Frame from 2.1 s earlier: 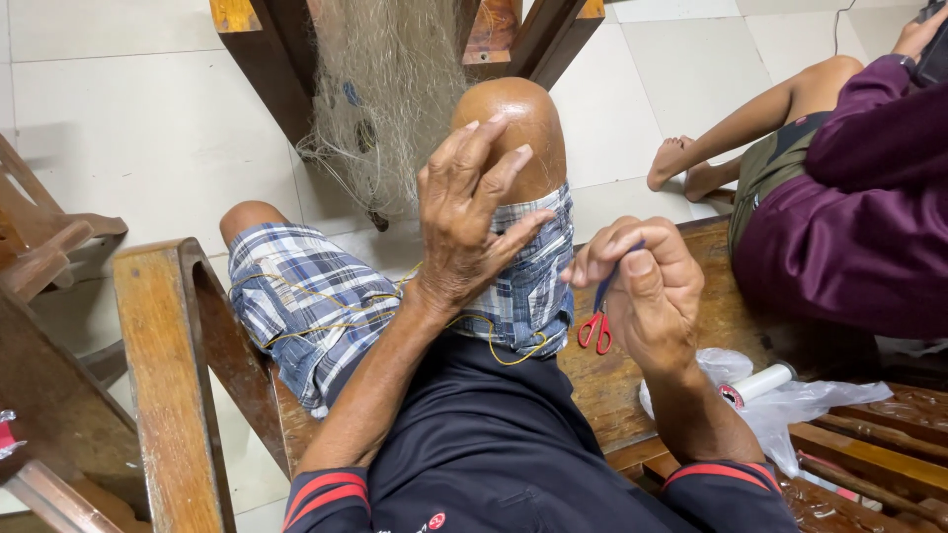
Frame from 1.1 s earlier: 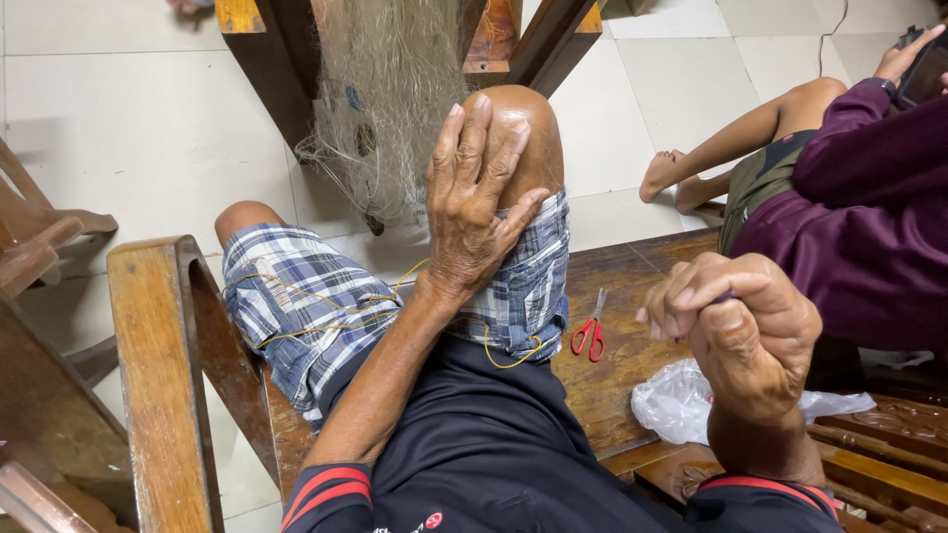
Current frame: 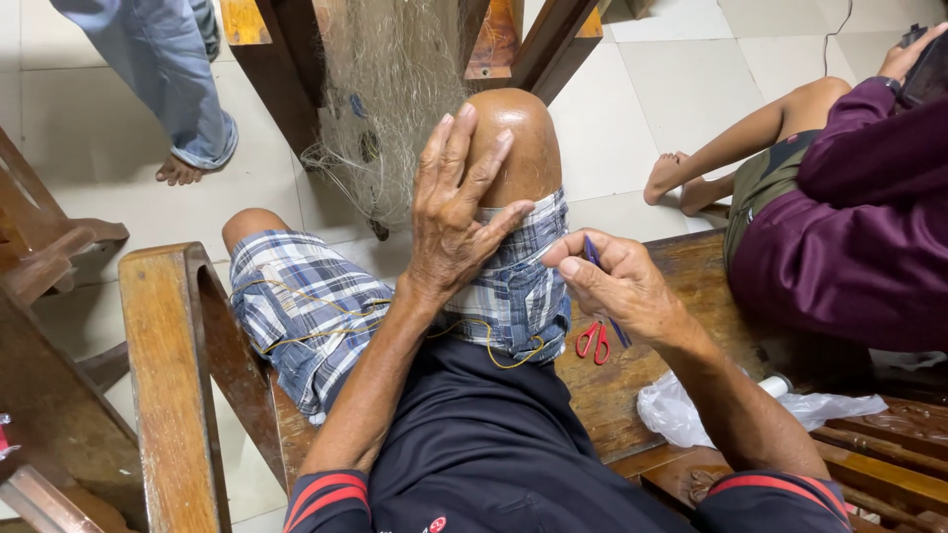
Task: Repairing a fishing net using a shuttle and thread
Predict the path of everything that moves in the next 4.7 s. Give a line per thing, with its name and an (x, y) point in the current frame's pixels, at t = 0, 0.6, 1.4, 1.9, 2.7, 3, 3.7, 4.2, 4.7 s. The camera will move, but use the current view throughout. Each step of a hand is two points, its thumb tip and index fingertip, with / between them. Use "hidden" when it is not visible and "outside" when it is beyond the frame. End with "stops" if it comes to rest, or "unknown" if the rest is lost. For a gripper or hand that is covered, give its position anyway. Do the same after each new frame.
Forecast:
blue netting shuttle: (606, 290) (610, 285) (603, 290) (602, 270) (599, 265) (596, 267) (599, 267) stops
left hand: (529, 201)/(507, 137) (554, 202)/(549, 199) (500, 153)/(517, 142) (519, 161)/(543, 149) (547, 190)/(557, 203) (550, 193)/(553, 204) (519, 179)/(532, 163) (555, 205)/(556, 210) (551, 198)/(557, 208)
right hand: (563, 265)/(547, 263) (571, 259)/(553, 258) (565, 263)/(551, 270) (571, 262)/(558, 268) (571, 264)/(557, 273) (567, 269)/(555, 280) (572, 268)/(558, 278) stops

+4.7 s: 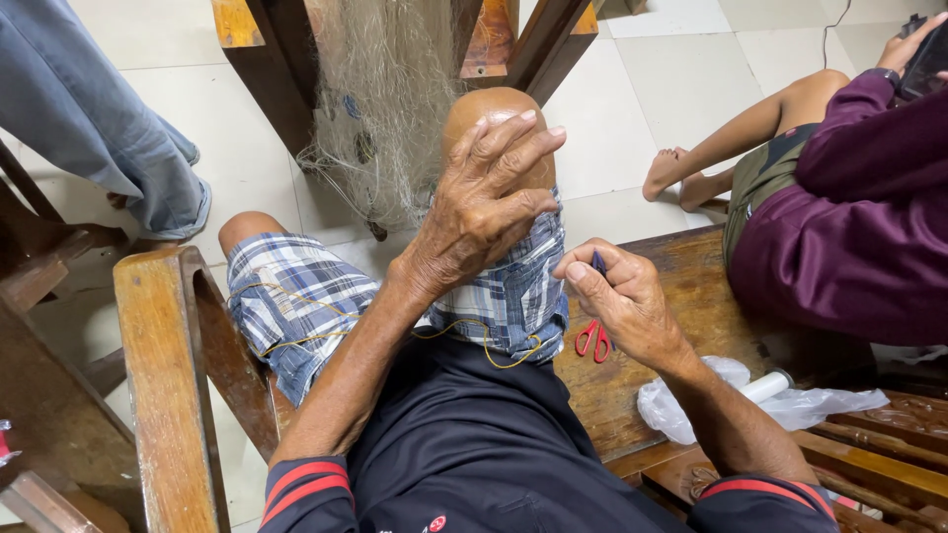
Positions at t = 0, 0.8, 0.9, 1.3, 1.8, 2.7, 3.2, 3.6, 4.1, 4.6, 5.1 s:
blue netting shuttle: (600, 266) (596, 274) (594, 275) (597, 270) (597, 244) (590, 285) (550, 285) (512, 285) (452, 285) (463, 260) (549, 305)
thin clear nylon thread: hidden hidden hidden hidden hidden hidden hidden hidden (506, 272) (511, 256) (549, 213)
left hand: (544, 197)/(551, 206) (538, 194)/(540, 202) (535, 197)/(539, 200) (513, 199)/(533, 156) (523, 214)/(501, 104) (459, 196)/(424, 137) (549, 290)/(553, 260) (559, 292)/(558, 273) (453, 278)/(450, 274) (473, 261)/(460, 253) (550, 311)/(563, 297)
right hand: (571, 267)/(559, 277) (567, 275)/(559, 288) (566, 277)/(558, 292) (570, 272)/(560, 284) (572, 240)/(561, 220) (603, 246)/(571, 241) (559, 269)/(542, 243) (563, 279)/(545, 253) (524, 271)/(520, 242) (521, 244)/(520, 243) (551, 204)/(558, 200)

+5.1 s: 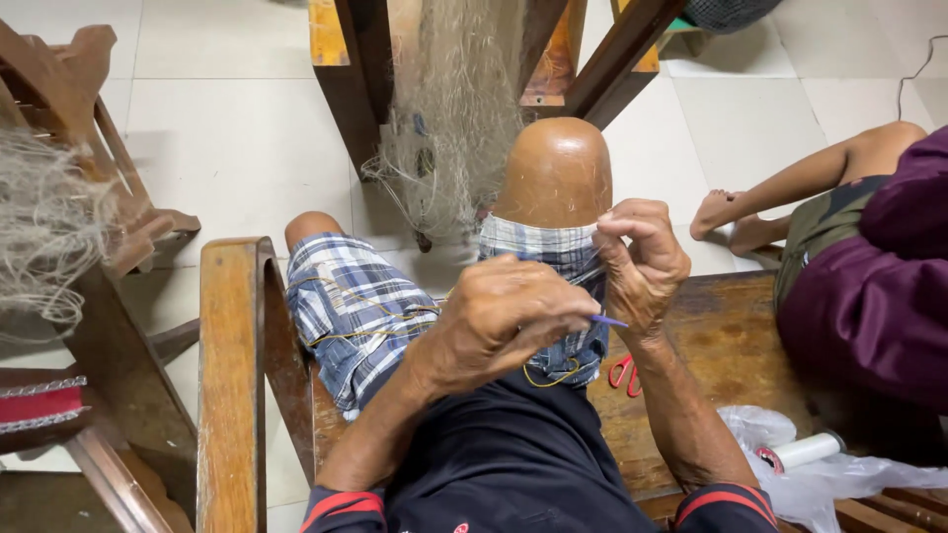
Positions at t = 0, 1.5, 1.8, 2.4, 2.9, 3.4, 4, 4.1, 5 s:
blue netting shuttle: (590, 317) hidden hidden (598, 204) (678, 230) (591, 171) (563, 176) (565, 179) (590, 184)
thin clear nylon thread: (595, 234) (590, 218) (587, 218) hidden hidden (615, 209) (595, 196) (594, 195) (591, 208)
left hand: (589, 323)/(603, 311) (562, 203)/(559, 207) (557, 201)/(554, 210) (592, 202)/(578, 198) (663, 226)/(679, 208) (579, 172)/(591, 159) (541, 169)/(538, 164) (554, 164)/(548, 179) (575, 186)/(603, 171)
right hand: (597, 227)/(605, 224) (596, 228)/(599, 228) (591, 230)/(595, 231) (618, 220)/(623, 216) (620, 222)/(620, 223) (619, 214)/(626, 212) (602, 225)/(605, 228) (599, 224)/(601, 225) (586, 227)/(588, 225)

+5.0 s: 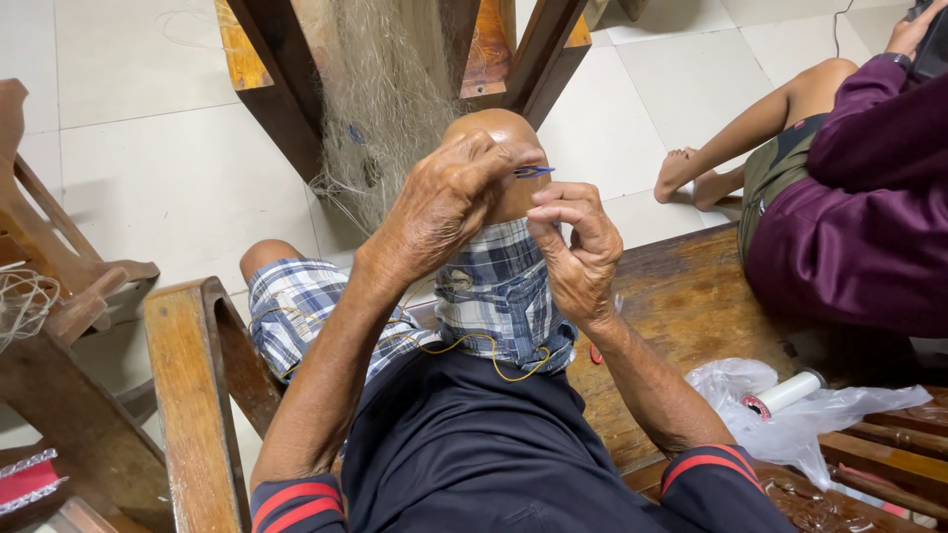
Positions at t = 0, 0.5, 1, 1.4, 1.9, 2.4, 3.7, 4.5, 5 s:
blue netting shuttle: (524, 172) (503, 170) (460, 77) (477, 44) (557, 30) (490, 74) (475, 69) (468, 79) hidden
left hand: (510, 176)/(535, 157) (523, 161)/(531, 152) (459, 42)/(480, 33) outside/(512, 22) (554, 40)/(569, 34) (500, 39)/(516, 41) outside/(512, 23) outside/(505, 25) outside/(486, 38)
right hand: (530, 215)/(531, 213) (516, 218)/(518, 212) (492, 233)/(504, 210) (490, 229)/(481, 222) (472, 251)/(486, 210) (486, 248)/(497, 254) (495, 208)/(508, 225) (484, 223)/(499, 231) (489, 228)/(505, 236)

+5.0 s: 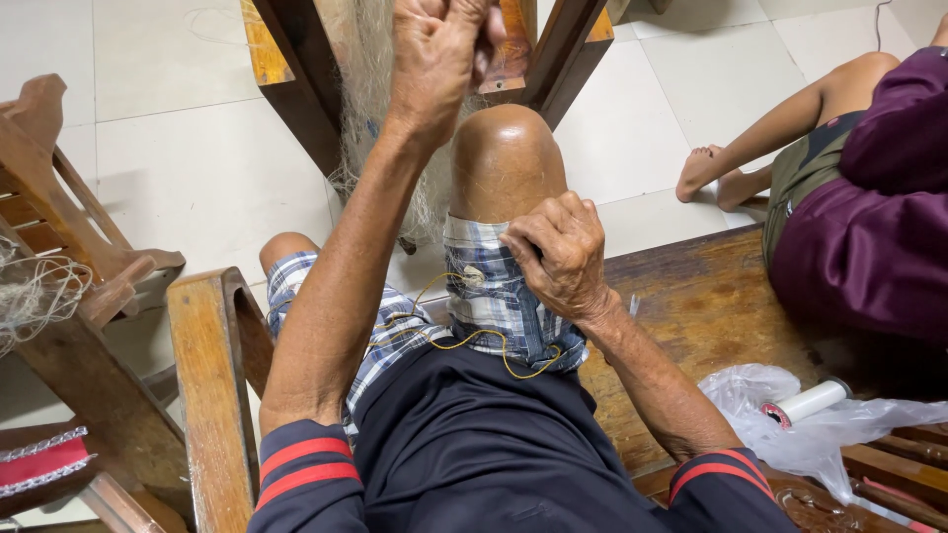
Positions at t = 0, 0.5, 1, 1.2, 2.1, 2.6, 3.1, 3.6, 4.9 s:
blue netting shuttle: hidden hidden hidden hidden (360, 262) (321, 244) (400, 299) (360, 333) (339, 269)
red-handled scissors: (634, 309) (634, 309) (634, 309) (634, 309) (634, 309) (634, 309) (634, 309) (632, 338) (645, 269)
left hand: outside/(500, 35) (428, 15)/(444, 11) outside/(452, 2) outside (336, 244)/(365, 217) (325, 255)/(343, 230) (387, 305)/(374, 277) (332, 346)/(336, 311) (303, 255)/(326, 229)
right hand: (500, 228)/(516, 236) (501, 227)/(518, 235) (500, 229)/(519, 237) (498, 229)/(517, 236) (492, 206)/(482, 200) (521, 192)/(508, 187) (596, 215)/(628, 154) (607, 356)/(645, 356) (666, 265)/(628, 244)

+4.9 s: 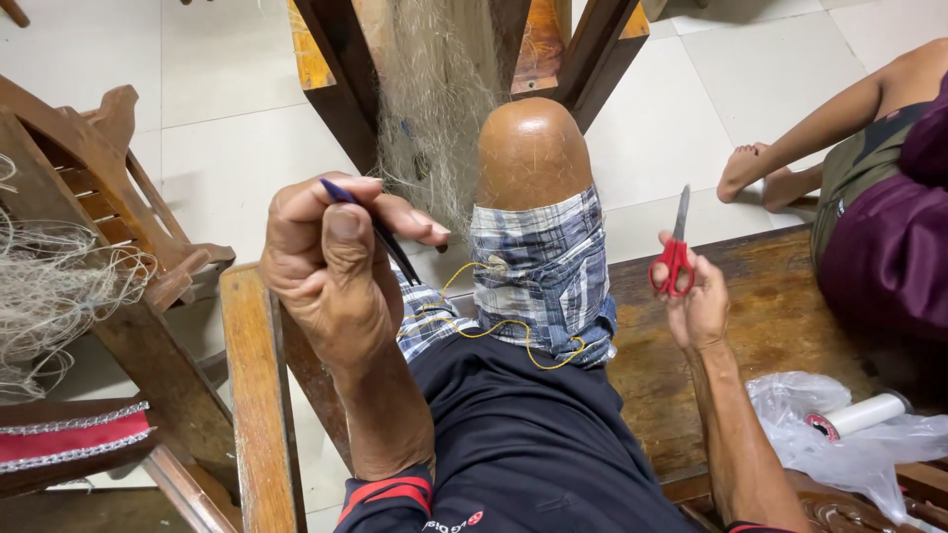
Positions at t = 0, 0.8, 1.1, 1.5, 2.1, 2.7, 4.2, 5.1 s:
blue netting shuttle: (373, 228) (425, 182) (384, 277) (357, 289) (314, 270) (307, 255) (361, 218) (480, 245)
red-handled scissors: (675, 255) (585, 285) (537, 285) (516, 267) (513, 267) (510, 254) (667, 309) (667, 327)
left hand: (343, 212)/(363, 192) (411, 165)/(436, 147) (360, 268)/(377, 246) (331, 277)/(350, 261) (278, 252)/(301, 241) (274, 232)/(294, 223) (360, 213)/(373, 207) (516, 252)/(492, 225)
right hand: (701, 256)/(661, 235) (587, 329)/(553, 286) (535, 325)/(504, 285) (513, 308)/(491, 266) (496, 307)/(492, 247) (494, 296)/(493, 242) (662, 322)/(677, 317) (664, 300)/(675, 305)

